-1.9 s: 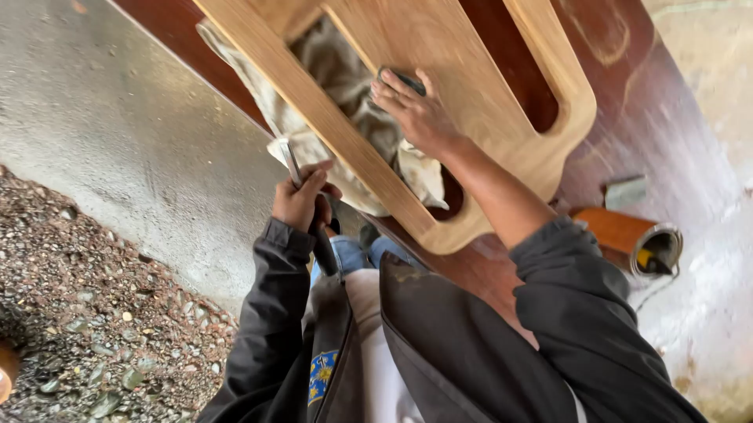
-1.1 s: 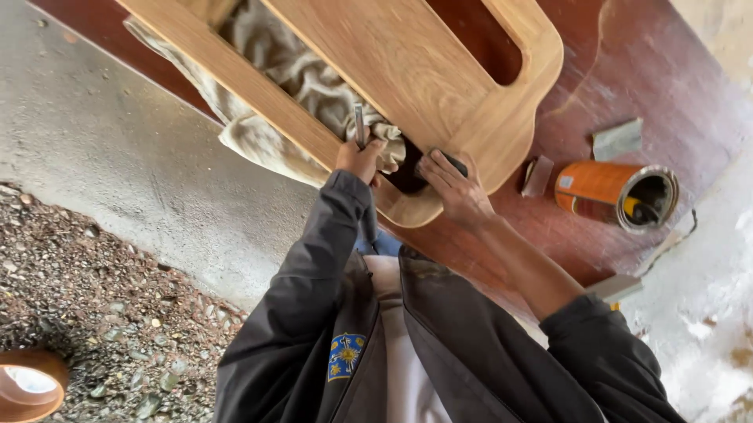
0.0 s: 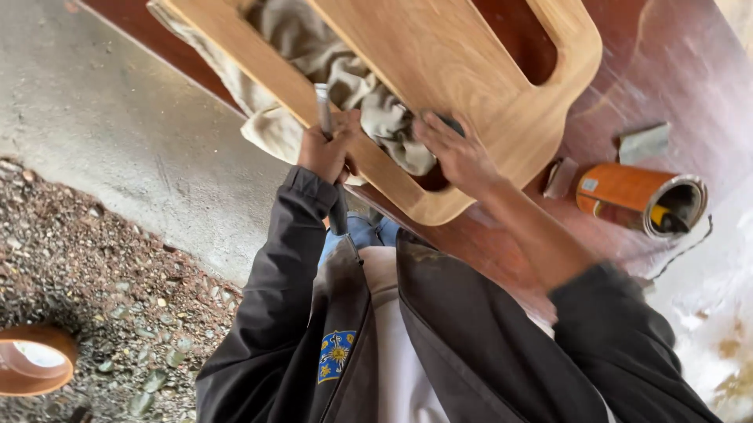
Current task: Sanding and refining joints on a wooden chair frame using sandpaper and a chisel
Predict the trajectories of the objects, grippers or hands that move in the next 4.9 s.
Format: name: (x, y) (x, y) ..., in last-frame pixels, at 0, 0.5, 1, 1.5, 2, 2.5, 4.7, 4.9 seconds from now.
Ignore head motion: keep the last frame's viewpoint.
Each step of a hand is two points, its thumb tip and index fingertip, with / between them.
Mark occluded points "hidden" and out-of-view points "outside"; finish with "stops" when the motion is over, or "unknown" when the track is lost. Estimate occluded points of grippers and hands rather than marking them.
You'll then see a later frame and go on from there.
metal chisel: (328, 135) (369, 124) (401, 116) (401, 111) (399, 107) (400, 108) (436, 122) (421, 125)
folded dark gray sandpaper: (448, 125) (464, 196) (474, 198) (468, 214) (476, 197) (435, 179) (534, 82) (540, 84)
left hand: (355, 127)/(358, 117) (408, 163)/(400, 156) (384, 133)/(380, 131) (381, 126)/(379, 131) (379, 123)/(377, 125) (384, 128)/(381, 129) (438, 159)/(423, 151) (414, 148)/(402, 146)
right hand: (431, 144)/(414, 131) (433, 220)/(434, 197) (452, 209)/(443, 192) (467, 230)/(448, 212) (469, 216)/(451, 192) (432, 199)/(422, 179) (543, 96)/(543, 72) (548, 88)/(550, 72)

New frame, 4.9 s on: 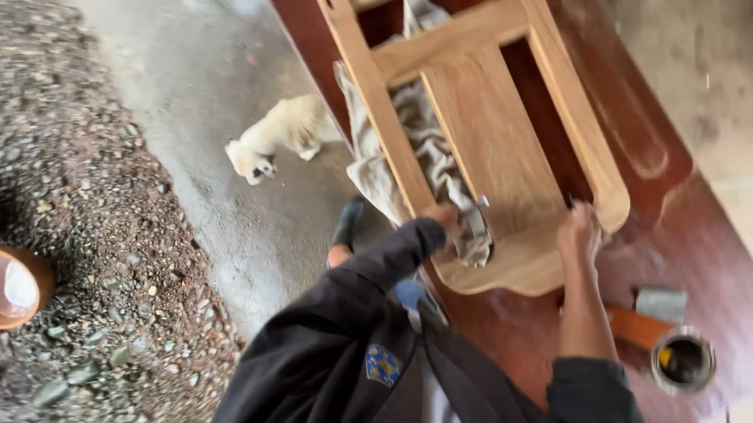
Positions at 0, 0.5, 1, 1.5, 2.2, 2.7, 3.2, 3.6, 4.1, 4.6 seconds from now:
metal chisel: (473, 208) (398, 68) (411, 42) (416, 41) (391, 42) (387, 37) (387, 38) (389, 39) (388, 37) (386, 33)
folded dark gray sandpaper: (575, 207) (474, 132) (484, 126) (454, 105) (382, 52) (402, 56) (400, 57) (408, 52) (380, 58) (398, 34)
left hand: (462, 221)/(451, 219) (392, 87)/(382, 63) (408, 72)/(403, 33) (414, 67)/(402, 21) (381, 52)/(387, 42) (382, 37)/(382, 35) (384, 39)/(385, 38) (384, 39)/(386, 37) (386, 40)/(387, 38) (387, 36)/(380, 42)
right hand: (581, 209)/(585, 203) (475, 147)/(477, 140) (482, 138)/(484, 122) (453, 117)/(458, 103) (363, 66)/(381, 51) (382, 63)/(401, 58) (380, 61)/(401, 60) (385, 58)/(408, 55) (370, 62)/(389, 52) (382, 37)/(407, 34)

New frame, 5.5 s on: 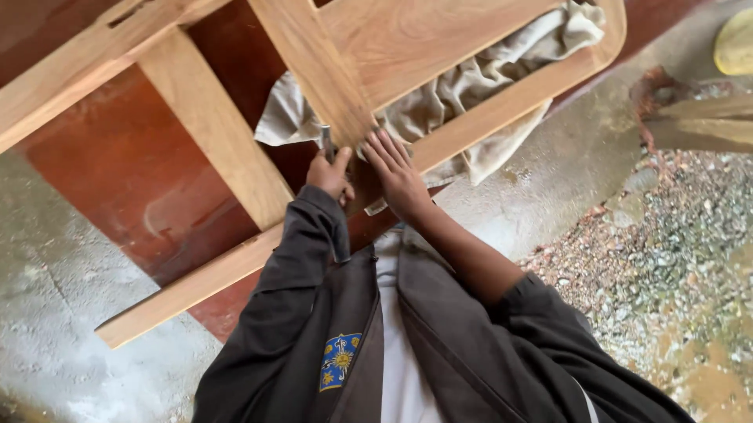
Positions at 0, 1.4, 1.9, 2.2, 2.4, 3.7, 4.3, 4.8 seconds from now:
metal chisel: (329, 153) (334, 157) (332, 156) (325, 161) (318, 152) (481, 22) stops
folded dark gray sandpaper: (372, 134) hidden (632, 37) (663, 31) outside outside outside outside
left hand: (349, 151)/(344, 155) (354, 147)/(350, 168) (355, 149)/(346, 167) (348, 152)/(340, 166) (338, 150)/(331, 158) (494, 48)/outside stops
right hand: (384, 159)/(365, 137) (595, 59)/(592, 37) (627, 58)/(627, 37) (660, 41)/(667, 15) (674, 11)/outside outside outside outside

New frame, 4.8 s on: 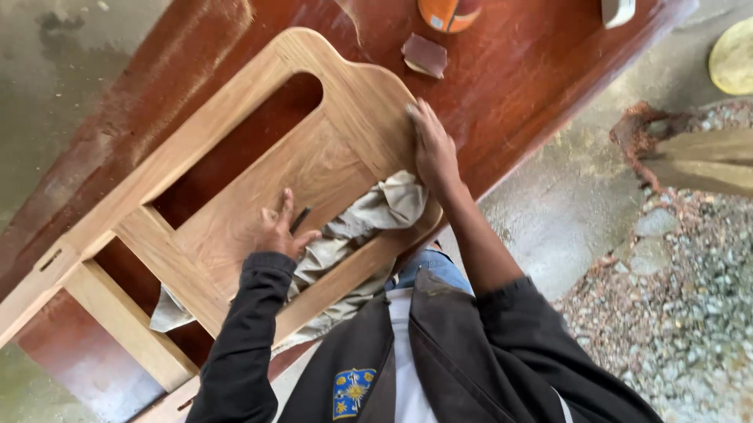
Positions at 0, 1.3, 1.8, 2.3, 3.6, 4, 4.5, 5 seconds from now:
folded dark gray sandpaper: (413, 110) (314, 44) (429, 178) (425, 122) (321, 35) (321, 38) (354, 60) (437, 180)
right hand: (418, 127)/(409, 109) (338, 65)/(315, 43) (434, 195)/(427, 176) (425, 139)/(426, 121) (327, 39)/(329, 43) (326, 38)/(319, 31) (364, 63)/(366, 64) (441, 188)/(440, 185)

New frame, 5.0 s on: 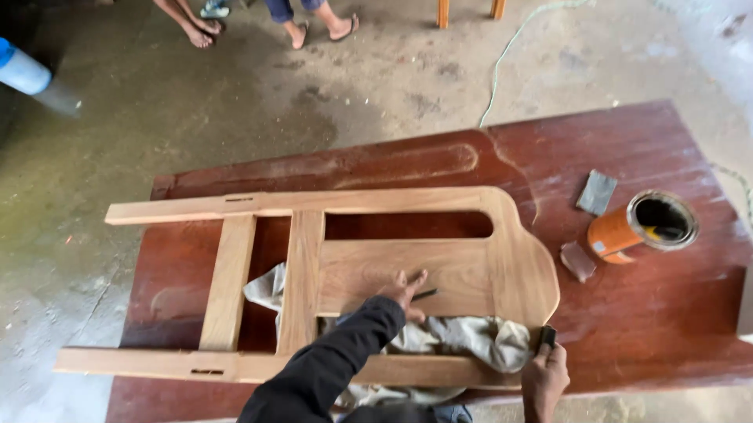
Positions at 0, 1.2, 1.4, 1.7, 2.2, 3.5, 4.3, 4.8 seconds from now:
metal chisel: (419, 296) (417, 285) (416, 285) (417, 284) (417, 282) (413, 285) (354, 364) (372, 422)
folded dark gray sandpaper: (547, 337) (527, 379) (542, 373) (523, 380) (541, 357) (485, 382) (476, 382) (470, 383)
left hand: (421, 321)/(423, 272) (417, 308)/(422, 265) (418, 309)/(423, 266) (419, 310)/(425, 265) (421, 308)/(424, 262) (418, 308)/(423, 266) (355, 374)/(351, 357) outside/(354, 408)
right hand: (549, 345)/(545, 343) (519, 385)/(518, 379) (534, 384)/(537, 373) (520, 384)/(525, 378) (524, 370)/(539, 356) (478, 387)/(491, 382) (483, 386)/(485, 379) (466, 382)/(473, 377)

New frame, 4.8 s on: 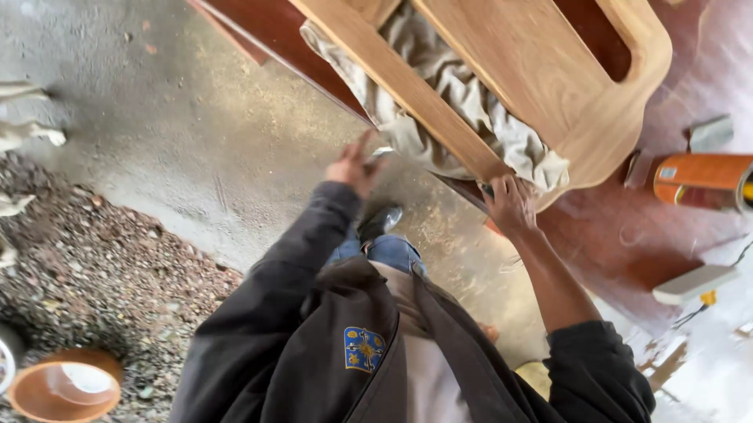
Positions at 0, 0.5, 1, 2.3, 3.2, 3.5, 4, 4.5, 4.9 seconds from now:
metal chisel: (374, 156) (363, 153) (366, 166) (371, 177) (422, 155) (408, 163) (410, 165) (390, 171) (340, 168)
folded dark gray sandpaper: (486, 189) (417, 124) (387, 99) (478, 180) (507, 194) (488, 170) (493, 177) (469, 153) (406, 96)
wooden chair back frame: (488, 24) (492, 19) (485, 3) (511, 19) stops
crumpled beige cloth: (441, 88) (439, 100) (438, 100) (449, 108) stops
left hand: (380, 162)/(366, 132) (388, 158)/(379, 157) (390, 163)/(380, 170) (387, 163)/(377, 168) (450, 143)/(439, 145) (428, 147)/(427, 152) (431, 146)/(425, 152) (408, 153)/(407, 161) (353, 147)/(354, 158)
right hand: (480, 187)/(496, 186) (419, 127)/(427, 128) (391, 104)/(393, 99) (476, 164)/(475, 142) (495, 192)/(499, 189) (477, 174)/(484, 174) (468, 174)/(485, 168) (455, 159)/(471, 154) (390, 98)/(408, 95)

